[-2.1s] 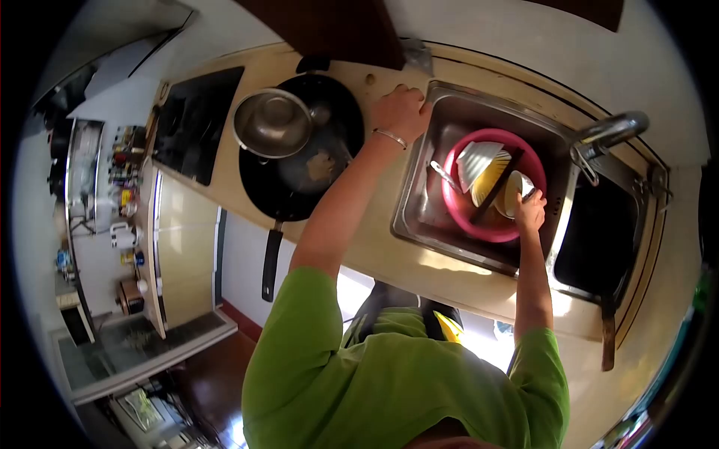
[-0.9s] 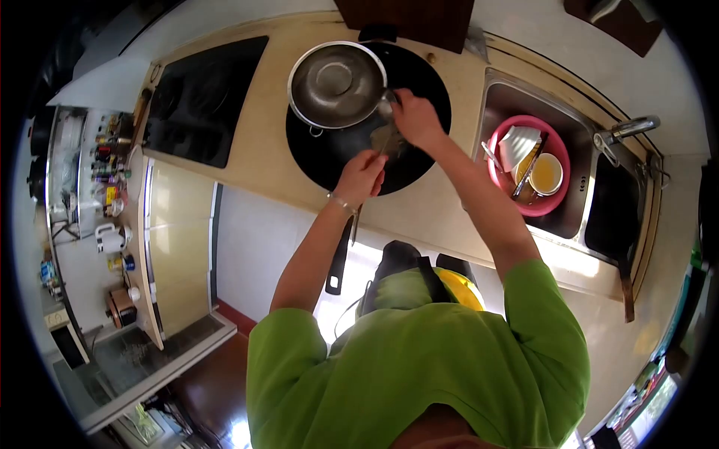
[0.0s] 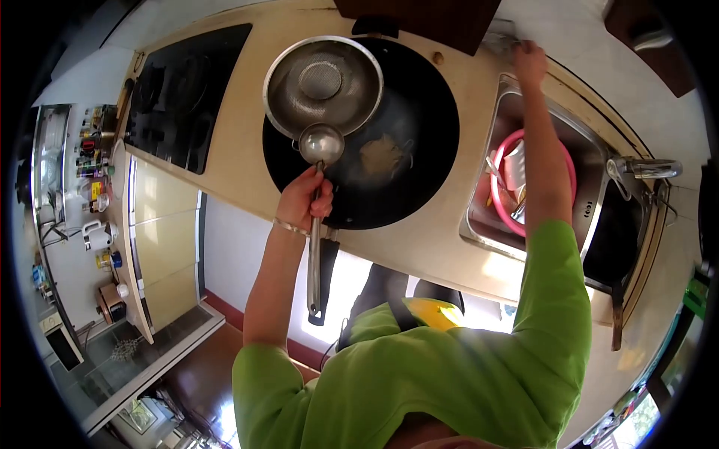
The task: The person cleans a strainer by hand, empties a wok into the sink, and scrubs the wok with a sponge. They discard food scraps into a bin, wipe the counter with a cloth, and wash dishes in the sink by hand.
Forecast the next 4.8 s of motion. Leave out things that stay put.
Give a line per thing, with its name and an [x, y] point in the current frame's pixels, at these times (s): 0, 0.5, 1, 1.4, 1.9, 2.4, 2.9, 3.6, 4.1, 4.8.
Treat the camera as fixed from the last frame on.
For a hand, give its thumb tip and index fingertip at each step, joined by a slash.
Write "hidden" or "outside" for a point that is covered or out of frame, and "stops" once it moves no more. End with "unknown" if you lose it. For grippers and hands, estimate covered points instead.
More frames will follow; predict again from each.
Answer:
steel ladle: [318, 200] [322, 193] [328, 189] [338, 184] [346, 195] [356, 199] [350, 198] [321, 208] [317, 206] [322, 191]
grey mesh dishcloth: [501, 37] [417, 100] [395, 93] [390, 113] [344, 138] [350, 136] [346, 138] [353, 131] [346, 138] [358, 130]
left hand: [318, 174]/[321, 173] [322, 158]/[323, 147] [324, 146]/[325, 127] [332, 140]/[335, 130] [320, 121]/[351, 134] [326, 130]/[352, 140] [322, 130]/[351, 139] [330, 133]/[347, 142] [345, 155]/[355, 151] [346, 135]/[344, 136]
right hand: [516, 45]/[524, 40] [435, 104]/[427, 84] [407, 112]/[398, 108] [402, 112]/[401, 102] [353, 145]/[352, 140] [361, 139]/[359, 134] [354, 141]/[357, 139] [367, 120]/[370, 111] [350, 114]/[354, 110] [360, 110]/[361, 103]

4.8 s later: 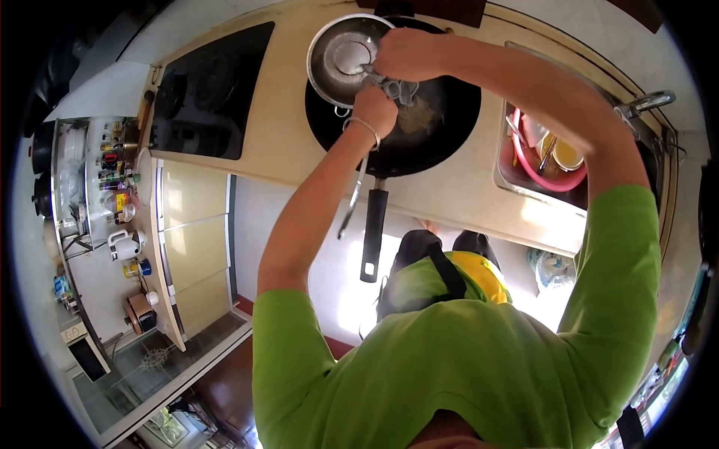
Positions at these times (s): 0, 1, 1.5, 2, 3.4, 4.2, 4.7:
steel ladle: [367, 144] [404, 97] [410, 105] [403, 109] [402, 102] [407, 108] [374, 101]
grey mesh dishcloth: [394, 86] [405, 38] [408, 56] [403, 58] [402, 48] [394, 94] [402, 131]
left hand: [383, 95]/[381, 98] [406, 107]/[416, 118] [411, 116]/[422, 125] [404, 122]/[414, 134] [405, 115]/[417, 126] [349, 98]/[357, 100] [320, 50]/[318, 50]
right hand: [394, 70]/[394, 64] [409, 42]/[411, 44] [407, 65]/[406, 64] [411, 65]/[412, 66] [403, 52]/[399, 51] [402, 95]/[393, 94] [410, 131]/[398, 129]

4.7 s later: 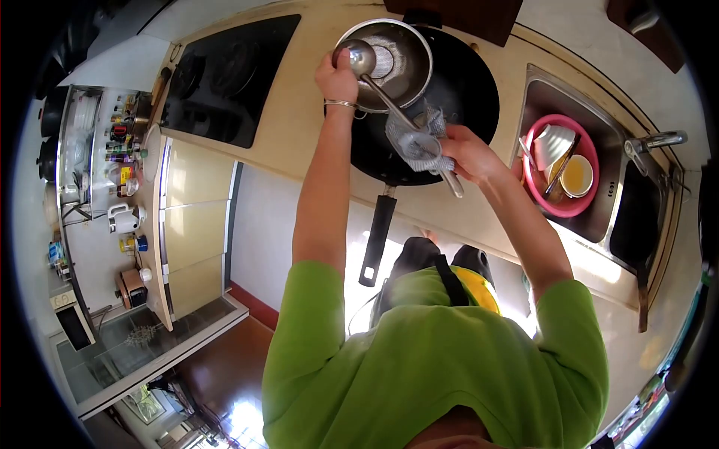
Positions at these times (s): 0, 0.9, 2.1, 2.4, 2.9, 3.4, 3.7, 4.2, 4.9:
steel mesh strainer: [385, 65] [385, 65] [375, 75] [365, 92] [364, 97] [375, 95] stops
steel ladle: [394, 108] [414, 130] [574, 187] [594, 183] stops
grey mesh dishcloth: [418, 140] [433, 96] [433, 96] [433, 96] [420, 101] [385, 95] [374, 75] [404, 84] [379, 76]
left hand: [347, 50]/[344, 50] [359, 58]/[360, 39] [330, 69]/[323, 47] [327, 69]/[332, 45] [334, 63]/[339, 48] [353, 55]/[355, 44] [346, 61]/[347, 53] [351, 56]/[354, 48] [353, 55]/[356, 49]
right hand: [427, 142]/[415, 138] [469, 172]/[452, 165] [579, 148]/[577, 141] [436, 133]/[428, 134] [438, 94]/[436, 85] [398, 102]/[390, 76] [378, 87]/[375, 76] [398, 98]/[398, 92] [379, 85]/[375, 76]

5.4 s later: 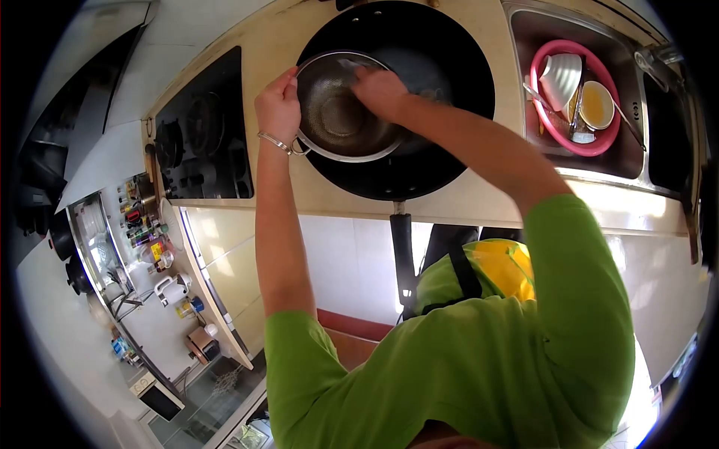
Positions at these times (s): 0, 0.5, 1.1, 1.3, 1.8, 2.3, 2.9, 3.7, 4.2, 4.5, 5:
steel mesh strainer: [346, 107] [344, 109] [320, 82] [333, 66] [365, 84] [316, 61] [285, 92] [321, 109] [320, 102] [319, 109] [323, 114]
grey mesh dishcloth: [359, 76] [383, 117] [409, 65] [405, 71] [369, 11] [383, 100] [405, 54] stops
clump of tan food scraps: [428, 116] [428, 116] [428, 116] [428, 116] [428, 116] [426, 118] [423, 121] [394, 93] [405, 87] [407, 81] hidden
left hand: [293, 78]/[295, 68] [299, 92]/[299, 67] [263, 110]/[253, 103] [301, 114]/[296, 107] [355, 118]/[368, 115] [338, 99]/[336, 90] [313, 108]/[332, 93] [363, 93]/[382, 79] [360, 89]/[375, 83] [360, 99]/[373, 90] [369, 103]/[381, 95]
right hand: [368, 94]/[361, 91] [397, 125]/[385, 126] [416, 59]/[410, 49] [420, 82]/[417, 67] [387, 12]/[367, 14] [390, 93]/[383, 93] [424, 104]/[419, 99] [388, 60]/[383, 73] [395, 85]/[391, 83] [402, 70]/[401, 37] [381, 53]/[384, 76]

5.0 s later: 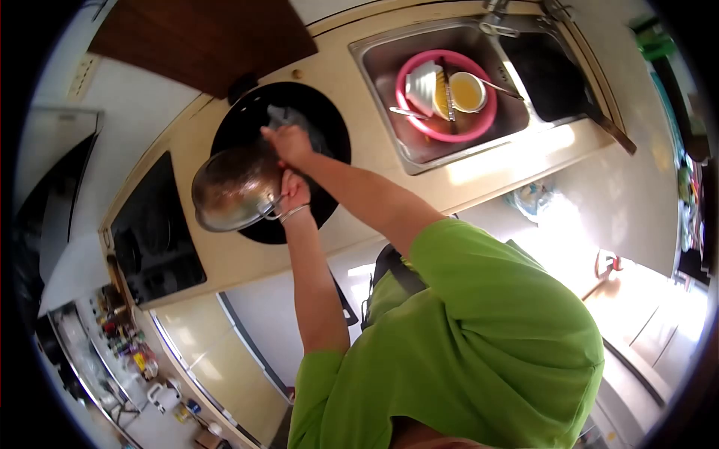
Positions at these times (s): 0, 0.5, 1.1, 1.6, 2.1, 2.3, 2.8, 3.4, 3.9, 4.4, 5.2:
steel mesh strainer: [237, 187] [240, 191] [226, 168] [226, 198] [217, 209] [215, 211] [207, 194] [229, 177] [242, 164] [232, 148] [295, 100]
grey mesh dishcloth: [285, 119] [285, 119] [285, 119] [285, 119] [285, 119] [285, 119] [284, 127] [275, 104] [372, 63] [452, 109] [452, 109]
clump of tan food scraps: hidden hidden [446, 84] [463, 122] [463, 122] [463, 122] hidden hidden hidden hidden hidden
left hand: [268, 170]/[274, 161] [271, 174]/[274, 168] [255, 187]/[259, 177] [264, 184]/[272, 164] [249, 204]/[258, 182] [250, 197]/[260, 171] [231, 210]/[240, 192] [226, 220]/[217, 217] [243, 203]/[240, 204] [244, 190]/[244, 188] [310, 144]/[313, 148]
right hand: [265, 129]/[273, 146] [273, 140]/[273, 150] [444, 88]/[444, 81] [422, 162]/[423, 160] [404, 160]/[400, 160] [421, 157]/[420, 154] [297, 121]/[294, 114] [270, 87]/[268, 91] [380, 34]/[367, 40] [495, 80]/[493, 80] [592, 107]/[590, 102]

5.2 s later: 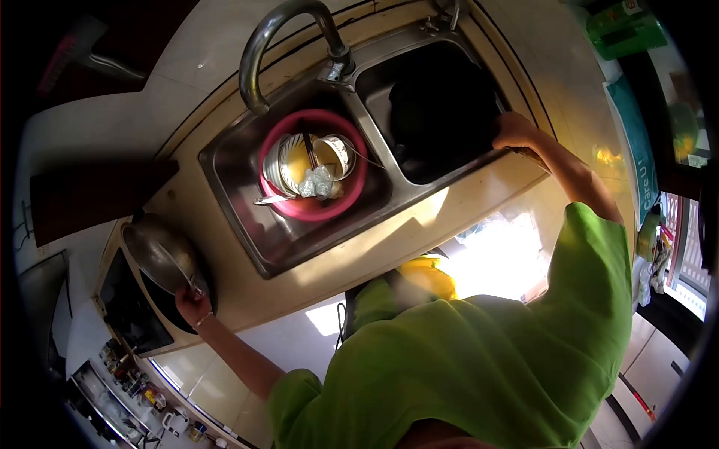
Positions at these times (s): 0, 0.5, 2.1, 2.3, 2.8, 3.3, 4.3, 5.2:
steel mesh strainer: [161, 254] [160, 254] [158, 280] [162, 283] [161, 279] [164, 269] [170, 232] [224, 208]
orange-handled brush: hidden hidden hidden hidden [280, 224] [447, 121] hidden [330, 220]
black pan with wooden handle: [440, 110] [429, 107] [426, 114] stops
large black wok with black handle: [180, 286] [180, 286] [180, 286] [180, 286] [180, 286] [180, 286] [180, 286] [210, 259]
left hand: [180, 285]/[182, 287] [176, 286]/[175, 279] [158, 311]/[162, 301] [157, 313]/[161, 301] [158, 304]/[162, 293] [168, 299]/[166, 294] [161, 314]/[168, 312] [219, 316]/[218, 300]
right hand: [501, 146]/[503, 136] [501, 118]/[505, 105] [305, 237]/[299, 234] [310, 225]/[308, 222] [297, 228]/[303, 229] [462, 137]/[461, 144] [192, 225]/[197, 228] [262, 206]/[266, 203]

